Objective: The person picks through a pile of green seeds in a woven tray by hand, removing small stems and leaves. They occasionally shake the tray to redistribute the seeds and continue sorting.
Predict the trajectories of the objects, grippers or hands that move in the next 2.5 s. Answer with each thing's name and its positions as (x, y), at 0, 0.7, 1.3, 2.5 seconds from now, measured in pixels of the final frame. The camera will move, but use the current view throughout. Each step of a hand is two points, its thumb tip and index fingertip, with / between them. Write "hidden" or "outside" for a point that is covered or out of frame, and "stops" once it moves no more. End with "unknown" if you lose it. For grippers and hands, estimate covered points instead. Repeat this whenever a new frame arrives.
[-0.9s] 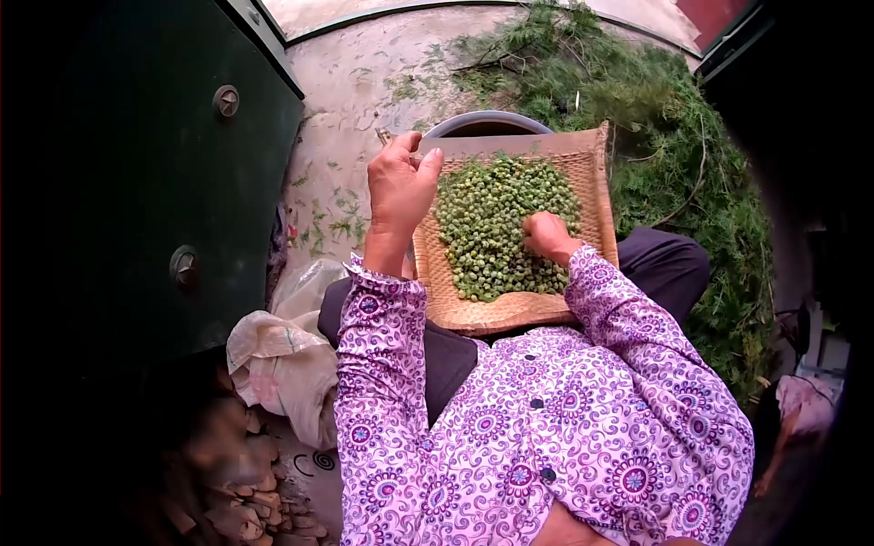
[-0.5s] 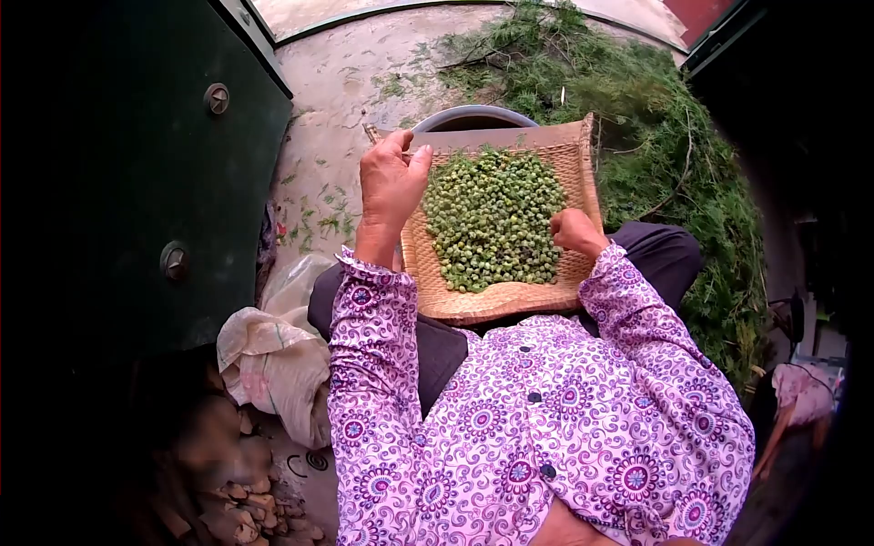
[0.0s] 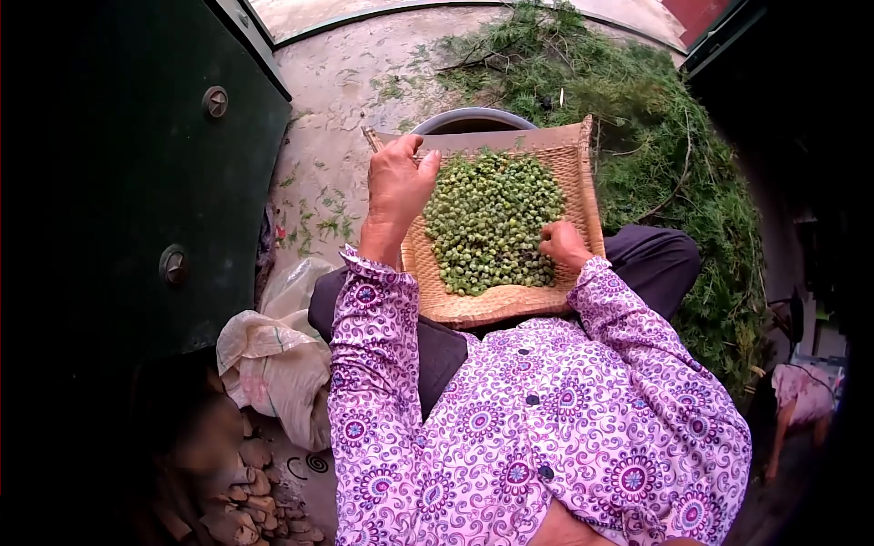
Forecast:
left hand: (435, 153)/(420, 141) (452, 175)/(439, 163) (488, 206)/(482, 187) (480, 196)/(472, 177)
right hand: (544, 245)/(544, 240) (527, 247)/(531, 240) (619, 203)/(623, 190) (550, 212)/(547, 217)

